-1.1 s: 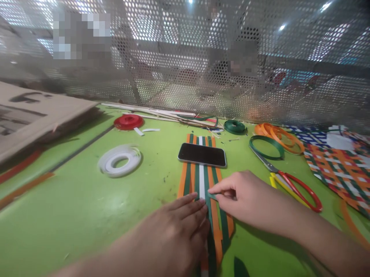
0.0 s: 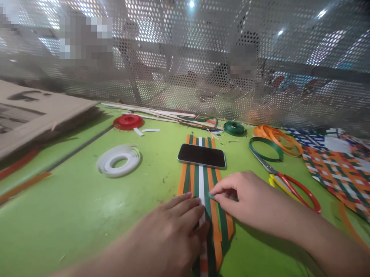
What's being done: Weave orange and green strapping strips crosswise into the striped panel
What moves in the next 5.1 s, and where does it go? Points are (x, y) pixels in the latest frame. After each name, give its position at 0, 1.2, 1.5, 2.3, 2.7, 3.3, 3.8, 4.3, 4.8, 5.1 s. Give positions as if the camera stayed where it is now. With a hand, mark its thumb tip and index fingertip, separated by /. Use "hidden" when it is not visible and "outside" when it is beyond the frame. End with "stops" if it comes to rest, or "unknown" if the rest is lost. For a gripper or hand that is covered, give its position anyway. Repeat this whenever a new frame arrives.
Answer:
left hand: (208, 237)/(210, 233) (208, 245)/(199, 233) (206, 244)/(197, 243) (194, 211)/(195, 201) (189, 197)/(196, 194) (191, 186)/(190, 174) (191, 189)/(191, 176) (190, 189)/(193, 183) (189, 188)/(196, 188) (190, 198)/(196, 198)
right hand: (220, 198)/(222, 212) (217, 195)/(212, 196) (216, 193)/(211, 195) (211, 197)/(209, 204) (211, 199)/(204, 206) (211, 197)/(202, 205) (210, 196)/(206, 200) (210, 197)/(205, 202) (212, 195)/(208, 201) (215, 196)/(208, 200)

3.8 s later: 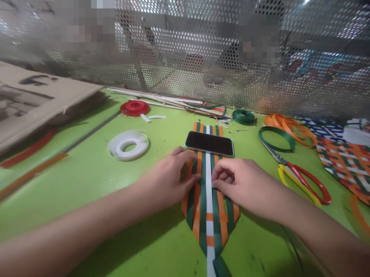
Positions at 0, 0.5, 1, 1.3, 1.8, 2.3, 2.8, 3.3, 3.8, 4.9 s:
long loose green strapping strip: (216, 182) (216, 181) (216, 181) (217, 180) (216, 180) (216, 177) (216, 174) stops
left hand: (198, 174)/(198, 162) (198, 174)/(200, 169) (196, 173)/(203, 174) (197, 182)/(203, 183) (198, 181)/(203, 181) (198, 175)/(202, 170) (192, 177)/(201, 172) (194, 177)/(200, 174) (194, 177)/(199, 173) (190, 179)/(201, 169)
right hand: (217, 182)/(213, 185) (217, 183)/(212, 186) (219, 181)/(214, 186) (221, 182)/(215, 185) (218, 181)/(213, 184) (218, 179)/(213, 184) (217, 177)/(213, 180) (218, 177)/(213, 181) (219, 176)/(216, 177) (212, 173)/(213, 174)

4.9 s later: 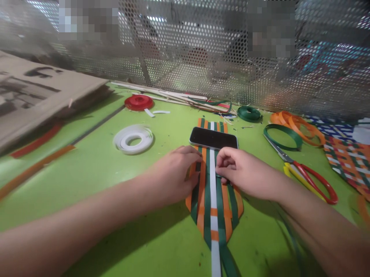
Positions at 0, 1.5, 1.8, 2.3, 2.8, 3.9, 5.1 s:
left hand: (194, 175)/(205, 165) (202, 176)/(205, 163) (200, 174)/(204, 164) (199, 177)/(205, 164) (199, 178)/(203, 164) (197, 176)/(202, 161) (190, 158)/(194, 150)
right hand: (216, 170)/(217, 170) (218, 167)/(219, 166) (217, 167)/(218, 166) (216, 166)/(221, 162) (218, 164)/(221, 165) (219, 167)/(223, 166) (218, 174)/(218, 174)

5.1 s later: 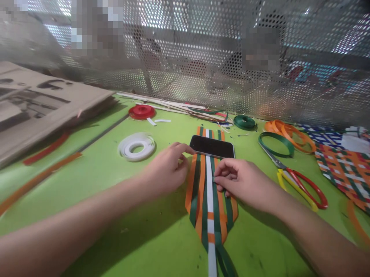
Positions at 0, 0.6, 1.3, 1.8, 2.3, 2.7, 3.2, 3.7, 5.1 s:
long loose green strapping strip: (215, 179) (214, 179) (214, 179) (215, 183) (227, 183) (226, 184) (225, 178) (226, 179) (221, 175)
left hand: (189, 165)/(193, 157) (200, 178)/(193, 179) (200, 178)/(193, 186) (192, 180)/(182, 184) (163, 154)/(147, 161) (174, 125)/(166, 133) (188, 161)/(189, 159) (194, 158)/(188, 155) (216, 201)/(213, 190)
right hand: (216, 180)/(215, 180) (212, 179)/(214, 178) (211, 179)/(213, 178) (214, 185)/(215, 179) (260, 202)/(248, 188) (240, 194)/(238, 191) (231, 191)/(232, 181) (242, 181)/(248, 181) (225, 170)/(220, 173)

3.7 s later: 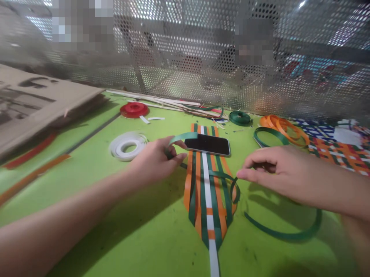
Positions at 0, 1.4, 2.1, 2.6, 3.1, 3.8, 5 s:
long loose green strapping strip: (221, 175) (216, 171) (216, 174) (216, 170) (216, 161) (218, 172) (217, 175)
left hand: (189, 156)/(183, 152) (210, 198)/(207, 187) (211, 204)/(206, 185) (215, 215)/(193, 196) (216, 210)/(202, 200) (212, 177)/(205, 190) (189, 154)/(172, 166)
right hand: (237, 177)/(243, 176) (219, 167)/(215, 169) (221, 168)/(218, 169) (231, 158)/(226, 155) (215, 195)/(208, 187) (228, 173)/(221, 165) (223, 173)/(222, 173)

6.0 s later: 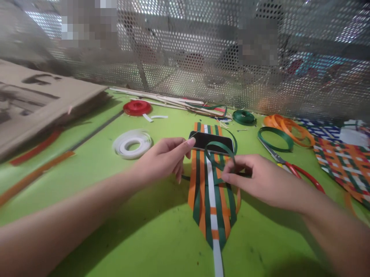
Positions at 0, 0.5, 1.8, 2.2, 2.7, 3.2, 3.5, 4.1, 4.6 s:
long loose green strapping strip: (220, 181) (226, 187) (228, 185) (211, 187) (211, 189) (221, 191) (224, 180) (224, 184) (227, 175)
left hand: (198, 140)/(187, 159) (198, 141)/(187, 161) (200, 176)/(213, 168) (201, 188)/(216, 183) (202, 200)/(215, 195) (206, 194)/(233, 187) (209, 250)/(241, 220) (212, 187)/(234, 179) (217, 183)/(221, 184)
right hand: (219, 175)/(224, 181) (246, 180)/(243, 187) (253, 194)/(252, 188) (236, 207)/(218, 187) (230, 199)/(213, 182) (233, 192)/(220, 184) (230, 192)/(222, 186) (228, 199)/(216, 188) (252, 183)/(238, 171)

